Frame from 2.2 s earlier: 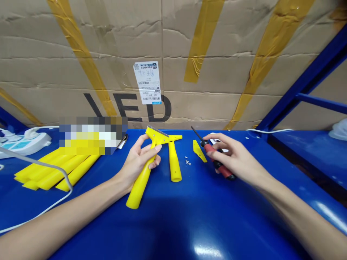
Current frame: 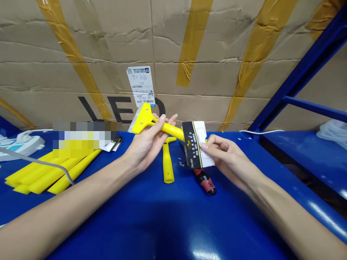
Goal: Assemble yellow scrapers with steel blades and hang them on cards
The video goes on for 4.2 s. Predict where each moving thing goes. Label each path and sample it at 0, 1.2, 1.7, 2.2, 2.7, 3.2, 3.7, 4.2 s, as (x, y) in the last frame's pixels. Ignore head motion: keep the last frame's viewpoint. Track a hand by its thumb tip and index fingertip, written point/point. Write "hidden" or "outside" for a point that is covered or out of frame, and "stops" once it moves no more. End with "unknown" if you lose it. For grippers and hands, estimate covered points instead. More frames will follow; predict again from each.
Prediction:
yellow scraper with blade: (169, 130) (185, 137) (212, 182) (204, 173) (184, 163) (140, 154) (48, 161) (81, 175)
black and white hanging card: (196, 144) (192, 154) (194, 152) (212, 132) (206, 129) (174, 135) (108, 132) (121, 151)
left hand: (167, 116)/(163, 117) (177, 126)/(166, 123) (190, 143)/(189, 144) (192, 135)/(199, 146) (201, 163)/(199, 162) (152, 165)/(156, 152) (78, 163)/(79, 154) (102, 172)/(102, 168)
right hand: (200, 145)/(210, 149) (194, 160)/(192, 148) (196, 153)/(194, 148) (213, 129)/(210, 128) (211, 129)/(206, 130) (177, 139)/(177, 137) (107, 132)/(113, 134) (120, 150)/(125, 149)

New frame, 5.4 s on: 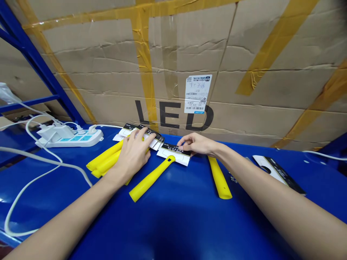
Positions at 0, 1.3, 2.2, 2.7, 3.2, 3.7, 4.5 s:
black and white hanging card: (175, 153) (163, 143) stops
yellow scraper handle: (217, 175) (217, 175) (196, 174) (213, 166) (216, 165) (215, 163) (215, 168)
steel scraper blade: (264, 171) (264, 171) (257, 165) (257, 156) (261, 168) (258, 170) (251, 170)
left hand: (147, 147)/(156, 134) (190, 160)/(189, 162) (206, 167)/(205, 158) (225, 172)/(226, 160) (232, 176)/(230, 172) (230, 175)/(228, 168) (232, 180)/(227, 173)
right hand: (177, 151)/(177, 148) (209, 131)/(208, 133) (265, 172)/(258, 166) (266, 165)/(257, 154) (258, 171)/(251, 163) (252, 172)/(255, 169) (246, 171)/(246, 160)

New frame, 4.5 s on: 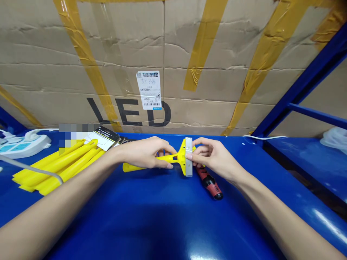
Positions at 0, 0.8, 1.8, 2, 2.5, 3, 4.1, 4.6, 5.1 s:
yellow scraper handle: (162, 160) (163, 157) (164, 155) (164, 156) (164, 156) (163, 157) (156, 158) (157, 149) (146, 150)
steel scraper blade: (189, 157) (191, 158) (190, 155) (190, 155) (191, 157) (190, 157) (185, 174) (185, 174) (172, 163)
yellow plastic clamp plate: (196, 150) (196, 150) (196, 151) (197, 152) (202, 152) (205, 145) (202, 138) (199, 155) (192, 149)
left hand: (174, 168)/(175, 163) (175, 165)/(181, 159) (177, 162)/(179, 154) (177, 163)/(178, 155) (177, 164)/(179, 156) (177, 164)/(179, 157) (165, 163)/(167, 158) (164, 155)/(168, 151) (153, 156)/(154, 154)
right hand: (185, 159)/(190, 149) (186, 154)/(187, 139) (194, 154)/(198, 153) (197, 156)/(198, 150) (209, 161)/(203, 153) (203, 152)/(212, 148) (201, 140)/(212, 141) (208, 161)/(202, 155) (180, 168)/(178, 167)

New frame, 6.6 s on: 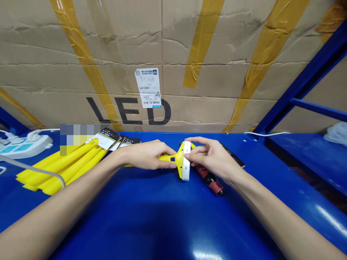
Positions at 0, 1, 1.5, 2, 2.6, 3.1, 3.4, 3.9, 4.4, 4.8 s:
yellow plastic clamp plate: (194, 147) (203, 139) (205, 139) (203, 138) (194, 146) (192, 150) (187, 154) (182, 158) (182, 159) (183, 157)
left hand: (178, 168)/(176, 170) (175, 164)/(172, 166) (174, 164)/(171, 165) (174, 164)/(172, 166) (174, 164)/(172, 165) (173, 165)/(172, 165) (174, 165)/(174, 165) (177, 166)/(175, 166) (182, 162)/(164, 165) (182, 159)/(168, 164)
right hand: (183, 156)/(182, 142) (202, 143)/(209, 141) (201, 139)/(208, 132) (197, 144)/(210, 142) (193, 143)/(196, 140) (192, 148)/(194, 143) (185, 156)/(190, 148) (180, 159)/(184, 146) (180, 159)/(188, 154) (183, 154)/(187, 147)

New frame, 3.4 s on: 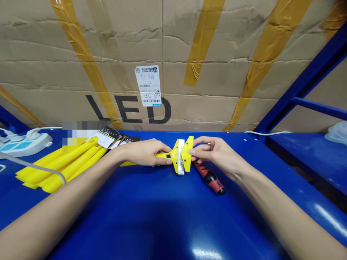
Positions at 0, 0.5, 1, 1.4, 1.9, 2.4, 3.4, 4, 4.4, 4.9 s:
yellow scraper handle: (159, 155) (160, 155) (162, 154) (163, 154) (163, 150) (163, 151) (152, 155) (154, 162) (153, 161) (151, 159)
steel scraper blade: (181, 157) (187, 158) (188, 160) (189, 157) (188, 149) (190, 151) (176, 158) (183, 174) (181, 162) (177, 158)
yellow plastic clamp plate: (187, 153) (182, 157) (182, 158) (183, 156) (182, 149) (184, 151) (172, 158) (178, 167) (176, 161) (172, 157)
small metal nut: hidden hidden hidden hidden hidden hidden (187, 163) (180, 156) (177, 150) (172, 149)
left hand: (174, 164)/(174, 164) (177, 165)/(175, 164) (182, 161)/(164, 163) (182, 158)/(168, 163) (181, 154)/(169, 159) (184, 153)/(170, 160) (169, 159)/(156, 163) (180, 169)/(171, 174) (176, 160)/(162, 167) (171, 158)/(159, 165)
right hand: (186, 155)/(190, 147) (181, 158)/(184, 144) (180, 157)/(188, 152) (183, 153)/(187, 146) (192, 147)/(191, 143) (183, 158)/(190, 155) (193, 166)/(192, 167) (185, 155)/(187, 165) (190, 153)/(187, 157) (192, 163)/(193, 166)

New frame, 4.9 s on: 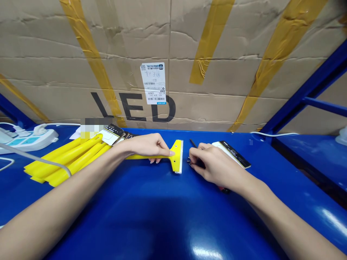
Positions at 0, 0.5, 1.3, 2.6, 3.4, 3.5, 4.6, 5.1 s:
yellow scraper handle: (155, 157) (156, 158) (154, 157) (171, 153) (181, 151) (183, 150) (153, 167) (152, 168)
steel scraper blade: (181, 157) (182, 159) (182, 150) (200, 153) (202, 152) (201, 154) (179, 139) (178, 140)
yellow plastic clamp plate: (176, 156) (177, 157) (178, 151) (194, 152) (196, 152) (195, 153) hidden hidden
small metal nut: (189, 162) (188, 160) (178, 161) hidden hidden hidden hidden hidden
left hand: (175, 157)/(163, 163) (177, 159)/(163, 165) (178, 155)/(167, 164) (178, 161)/(197, 162) (179, 162)/(197, 163) (176, 160)/(200, 162) (167, 152)/(166, 142) (169, 153)/(167, 143)
right hand: (196, 163)/(197, 166) (194, 161)/(194, 165) (184, 168)/(183, 173) (192, 149)/(195, 152) stops

